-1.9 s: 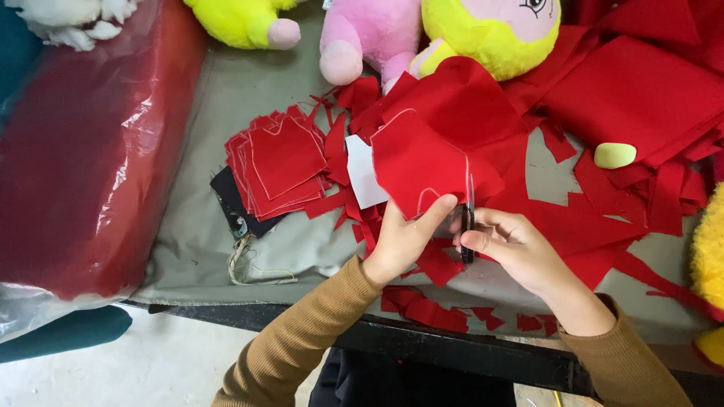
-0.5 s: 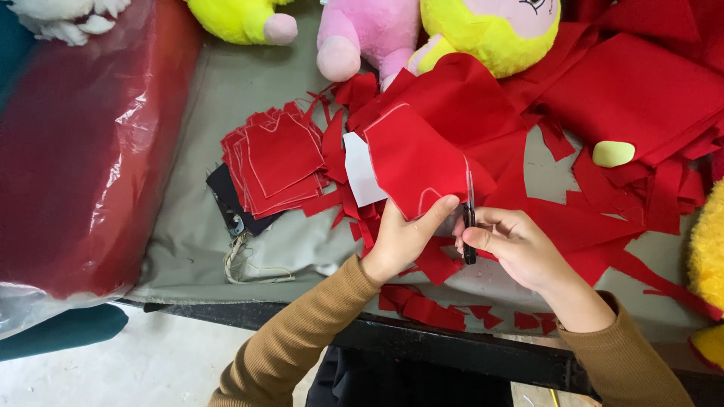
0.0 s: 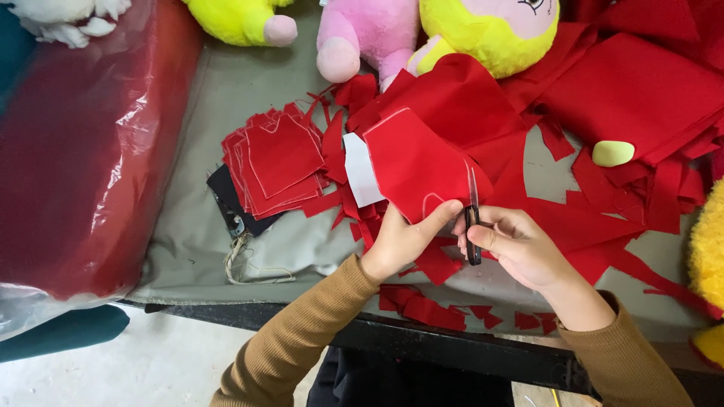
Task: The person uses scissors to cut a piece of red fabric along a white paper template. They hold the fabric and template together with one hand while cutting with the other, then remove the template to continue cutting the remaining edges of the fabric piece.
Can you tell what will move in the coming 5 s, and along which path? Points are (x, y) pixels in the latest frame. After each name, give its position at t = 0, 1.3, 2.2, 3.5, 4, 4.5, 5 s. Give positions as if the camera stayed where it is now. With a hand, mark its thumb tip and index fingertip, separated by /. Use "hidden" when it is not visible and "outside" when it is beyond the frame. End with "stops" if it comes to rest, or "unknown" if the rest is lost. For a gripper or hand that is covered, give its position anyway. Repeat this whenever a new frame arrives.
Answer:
red fabric piece with white outline: (419, 165) (424, 161) (428, 180) (428, 179) (430, 181) (436, 176) (440, 173)
left hand: (460, 205)/(449, 184) (428, 174)/(425, 147) (450, 191)/(432, 164) (452, 193)/(432, 167) (454, 199)/(439, 173) (454, 198)/(440, 170) (458, 196)/(442, 165)

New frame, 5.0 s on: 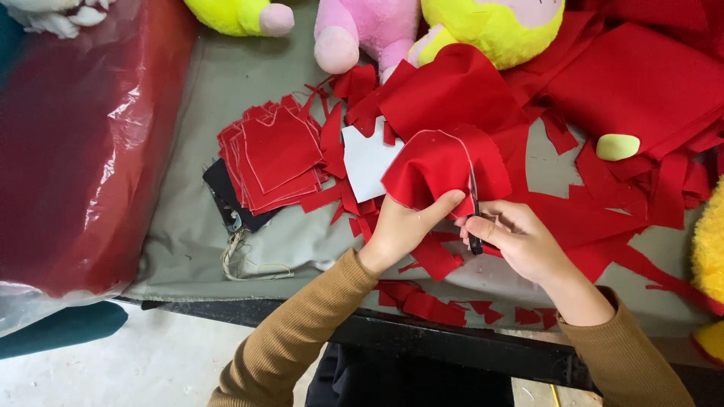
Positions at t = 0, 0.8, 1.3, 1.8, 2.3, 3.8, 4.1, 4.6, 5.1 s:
left hand: (460, 192)/(443, 160) (462, 194)/(449, 164) (464, 198)/(452, 168) (463, 198)/(452, 171) (462, 196)/(443, 161) (467, 201)/(446, 165) (470, 206)/(452, 173) (469, 207)/(451, 174) (464, 206)/(452, 173)
right hand: (465, 222)/(458, 226) (469, 220)/(460, 220) (472, 219)/(463, 215) (471, 220)/(461, 217) (466, 213)/(461, 226) (468, 217)/(461, 214) (472, 216)/(466, 209) (471, 218)/(463, 214) (469, 214)/(477, 228)

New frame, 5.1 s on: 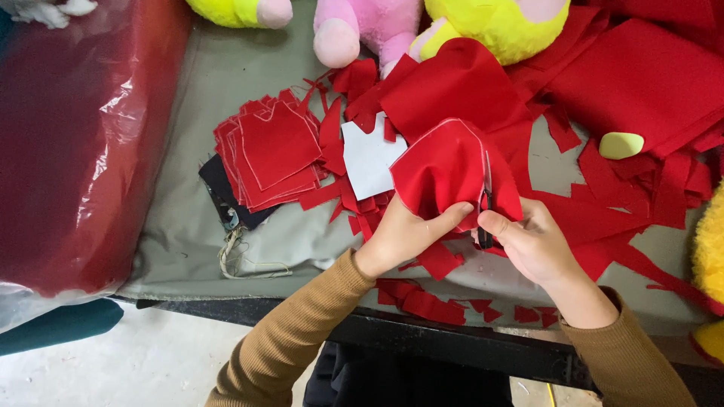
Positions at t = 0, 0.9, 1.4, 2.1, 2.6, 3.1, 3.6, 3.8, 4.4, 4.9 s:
red fabric piece with white outline: (448, 168) (450, 169) (453, 172) (460, 171) (448, 190) (446, 208) (446, 213) stops
black-handled snip scissors: (486, 200) (490, 201) (491, 200) (497, 201) (479, 216) (474, 218) stops
left hand: (467, 206)/(454, 172) (469, 212)/(459, 179) (469, 215)/(462, 182) (478, 202)/(467, 164) (444, 184)/(441, 149) (455, 190)/(454, 180) (456, 195)/(453, 184) stops
right hand: (471, 214)/(479, 228) (480, 215)/(482, 229) (477, 213)/(482, 230) (484, 209)/(497, 227) (469, 230)/(494, 243) (466, 232)/(486, 251) (464, 233)/(489, 251) (465, 233)/(488, 251) (466, 229)/(477, 251) (461, 230)/(480, 253)

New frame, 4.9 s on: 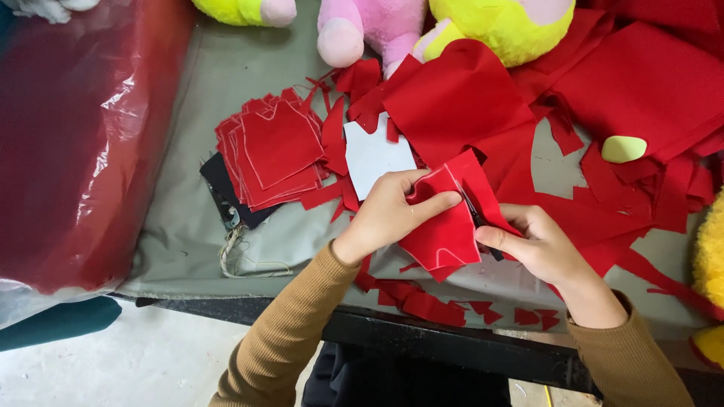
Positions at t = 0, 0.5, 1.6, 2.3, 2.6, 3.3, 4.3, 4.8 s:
red fabric piece with white outline: (447, 217) (446, 228) (442, 226) (444, 230) (444, 231) (439, 198) (450, 204) (473, 183)
black-handled snip scissors: (477, 220) (477, 219) (476, 218) (477, 214) (477, 214) (574, 154) (519, 186) (566, 162)
left hand: (458, 199)/(455, 190) (459, 208)/(456, 196) (455, 186)/(460, 193) (459, 193)/(467, 197) (459, 195)/(467, 197) (413, 147)/(430, 150) (416, 153)/(433, 160) (390, 140)/(445, 154)
right hand: (464, 232)/(483, 255) (476, 231)/(499, 251) (474, 231)/(486, 251) (471, 228)/(493, 248) (473, 226)/(491, 248) (594, 168)/(546, 150) (485, 215)/(494, 192) (529, 186)/(536, 170)

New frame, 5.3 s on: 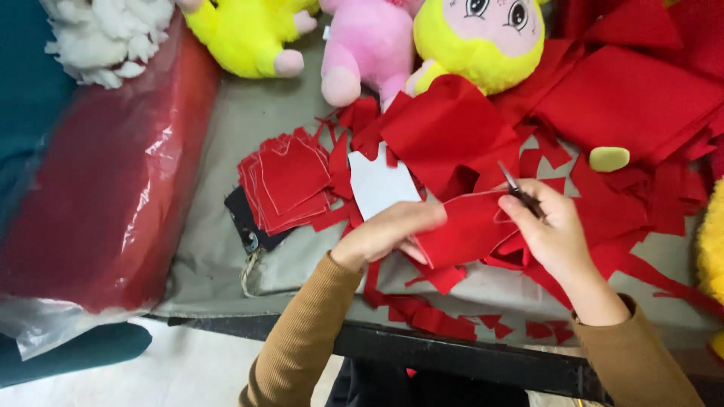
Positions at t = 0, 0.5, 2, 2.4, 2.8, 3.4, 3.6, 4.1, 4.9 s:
red fabric piece with white outline: (466, 228) (416, 138) (471, 235) (432, 215) (421, 198) (422, 203) (427, 206) (435, 209) (436, 209)
black-handled snip scissors: (521, 193) (528, 175) (519, 198) (497, 190) (484, 199) (486, 202) stops
left hand: (444, 211)/(459, 223) (414, 170)/(436, 154) (471, 221)/(472, 219) (444, 190)/(437, 183) (434, 176)/(425, 174) (427, 174)/(419, 168) (435, 177)/(427, 172) (436, 183)/(430, 179) (439, 184)/(430, 177)
right hand: (504, 201)/(505, 199) (496, 189)/(495, 203) (484, 216)/(500, 206) (513, 197)/(490, 212) (498, 200)/(496, 231) (499, 204)/(496, 233) stops

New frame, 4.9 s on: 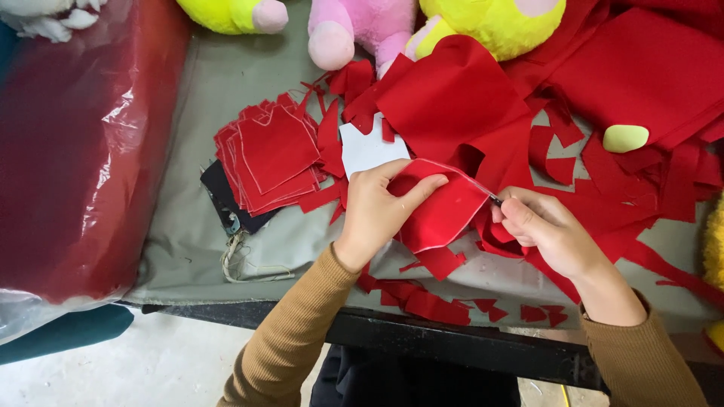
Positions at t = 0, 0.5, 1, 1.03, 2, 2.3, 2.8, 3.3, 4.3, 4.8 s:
right hand: (507, 202)/(499, 228) (505, 203)/(499, 228) (502, 201)/(510, 229) (502, 201)/(510, 229) (503, 201)/(512, 230) (504, 204)/(514, 229) (503, 203)/(514, 228) (504, 202)/(518, 228) (510, 203)/(504, 226) (509, 203)/(495, 224)

